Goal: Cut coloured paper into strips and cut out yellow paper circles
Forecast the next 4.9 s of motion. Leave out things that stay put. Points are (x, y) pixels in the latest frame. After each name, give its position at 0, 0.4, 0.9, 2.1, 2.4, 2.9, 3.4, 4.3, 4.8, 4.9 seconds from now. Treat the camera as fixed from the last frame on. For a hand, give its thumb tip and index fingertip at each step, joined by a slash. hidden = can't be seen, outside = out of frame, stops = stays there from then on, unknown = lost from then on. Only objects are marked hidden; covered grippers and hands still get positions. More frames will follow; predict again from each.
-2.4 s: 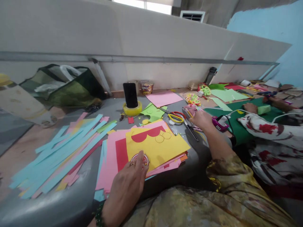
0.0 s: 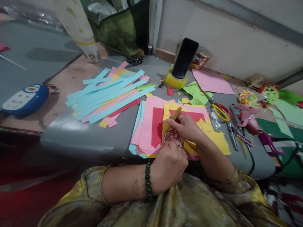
yellow pen: (174, 117) (193, 130) (194, 167) (238, 149) (189, 125) (166, 122) (200, 129) (207, 139) (203, 139) (203, 139)
round red-and-white patterned lid: (172, 139) (173, 138) (176, 144) (172, 140) (172, 139) (172, 141) (173, 140) (196, 140) (193, 143) (193, 143)
left hand: (179, 154)/(174, 150) (182, 147)/(175, 146) (185, 137)/(170, 141) (181, 143)/(175, 147) (186, 161)/(181, 157) (183, 157)/(178, 153) (178, 155)/(174, 153) (175, 155)/(172, 151) stops
right hand: (166, 119)/(172, 127) (183, 127)/(184, 132) (188, 160)/(184, 163) (218, 138)/(219, 145) (173, 126)/(180, 132) (158, 125)/(167, 131) (189, 127)/(188, 123) (194, 149)/(198, 136) (191, 151)/(191, 136) (193, 152)/(191, 136)

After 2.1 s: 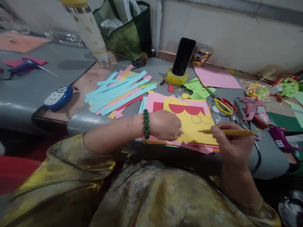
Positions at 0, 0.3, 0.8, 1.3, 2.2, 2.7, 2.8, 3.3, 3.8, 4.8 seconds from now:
yellow pen: (227, 132) (179, 112) (164, 113) (193, 117) (203, 129) (199, 129) stops
round red-and-white patterned lid: (171, 131) (170, 130) (171, 131) (171, 130) (193, 130) (189, 133) stops
left hand: (176, 131)/(172, 136) (183, 149)/(179, 147) (180, 145)/(176, 142) (175, 143)/(172, 142) (169, 140)/(168, 138) (171, 140)/(169, 139) (171, 140)/(169, 139) (171, 145)/(174, 137) stops
right hand: (209, 124)/(210, 130) (165, 112)/(173, 119) (157, 116)/(164, 121) (182, 115)/(183, 113) (191, 139)/(195, 126) (188, 141)/(188, 126) stops

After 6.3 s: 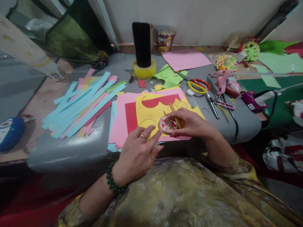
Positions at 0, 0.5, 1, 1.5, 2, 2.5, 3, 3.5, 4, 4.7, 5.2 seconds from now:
yellow pen: (175, 118) (207, 101) (162, 110) (164, 104) (189, 128) (189, 132) (190, 128) (184, 142) (167, 148) (192, 116) (159, 111)
left hand: (160, 142)/(162, 130) (172, 141)/(169, 131) (175, 140)/(169, 133) (173, 140)/(169, 129) (170, 131)/(163, 136) (171, 137)/(162, 138) (170, 135)/(159, 137) (173, 128)/(160, 132) (173, 126)/(160, 131) (174, 144)/(167, 145) (174, 145)/(167, 141)
right hand: (169, 134)/(164, 118) (201, 92)/(196, 100) (154, 112)/(161, 115) (155, 107)/(163, 108) (182, 124)/(182, 130) (182, 127)/(183, 134) (183, 124)/(184, 130) (173, 138)/(175, 141) (160, 140)/(162, 143) (180, 112)/(186, 118) (150, 111)/(160, 116)

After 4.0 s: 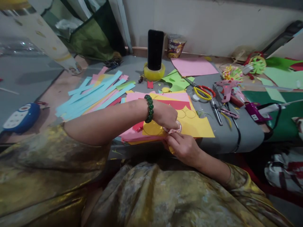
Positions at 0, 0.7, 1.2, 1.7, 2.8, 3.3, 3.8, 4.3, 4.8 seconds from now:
yellow pen: (170, 147) (197, 118) (165, 111) (181, 95) (212, 117) (201, 118) (203, 118) (191, 111) (186, 109)
round red-and-white patterned lid: (173, 127) (172, 127) (173, 128) (173, 127) (196, 121) (190, 124) (191, 124) (181, 118) (177, 116)
yellow paper sheet with traced circles: (175, 117) (175, 117) (175, 117) (175, 117) (175, 117) (172, 117) (172, 116) (158, 114) (156, 112)
left hand: (178, 127)/(165, 130) (177, 144)/(170, 145) (176, 146)/(170, 141) (176, 145)/(169, 145) (150, 105)/(147, 113) (145, 94)/(149, 100) (155, 106)/(155, 113) (139, 107)/(140, 115) (153, 124)/(155, 123)
right hand: (165, 139)/(165, 142) (187, 113)/(192, 120) (157, 110)/(166, 116) (170, 93)/(174, 101) (193, 128)/(205, 114) (188, 131)/(192, 118) (188, 131)/(195, 118) (179, 124)/(183, 111) (175, 122)/(177, 109)

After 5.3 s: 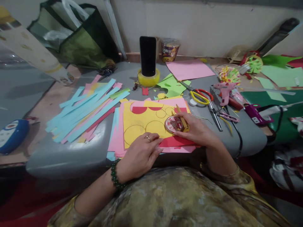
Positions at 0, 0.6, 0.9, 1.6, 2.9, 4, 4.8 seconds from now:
yellow pen: (182, 118) (181, 118) (181, 119) (182, 119) (213, 110) (166, 107) (198, 140)
left hand: (160, 147)/(164, 141) (162, 146)/(165, 142) (162, 146)/(165, 143) (163, 145)/(164, 143) (175, 141)/(177, 131) (176, 143)/(176, 135) (177, 130)/(173, 133)
right hand: (173, 131)/(173, 118) (174, 132)/(172, 119) (175, 133)/(173, 121) (176, 131)/(173, 123) (198, 111)/(195, 110) (156, 111)/(169, 112) (187, 135)/(186, 139)

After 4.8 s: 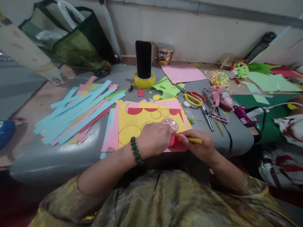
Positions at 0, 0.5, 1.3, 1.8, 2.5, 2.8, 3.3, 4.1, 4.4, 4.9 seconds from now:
yellow pen: (190, 139) (170, 144) (218, 142) (176, 120) (181, 111) (203, 106) (221, 113) (203, 78) (210, 84) (191, 141)
round red-and-white patterned lid: (169, 127) (168, 126) (169, 128) (171, 125) (172, 120) (193, 111) (210, 121) hidden hidden (216, 86)
left hand: (171, 130)/(167, 133) (176, 123)/(175, 126) (175, 127)/(171, 129) (169, 128)/(165, 135) (150, 141)/(150, 148) (146, 144)/(151, 144) (163, 138)/(159, 147) (153, 143)/(151, 152) (151, 130)/(152, 136) (157, 137)/(163, 139)
right hand: (180, 135)/(179, 139) (162, 140)/(159, 139) (206, 133)/(199, 131) (166, 132)/(166, 120) (170, 126)/(172, 112) (188, 114)/(194, 104) (203, 122)/(209, 115) (190, 76)/(192, 73) (199, 71)/(186, 86) (185, 134)/(179, 143)

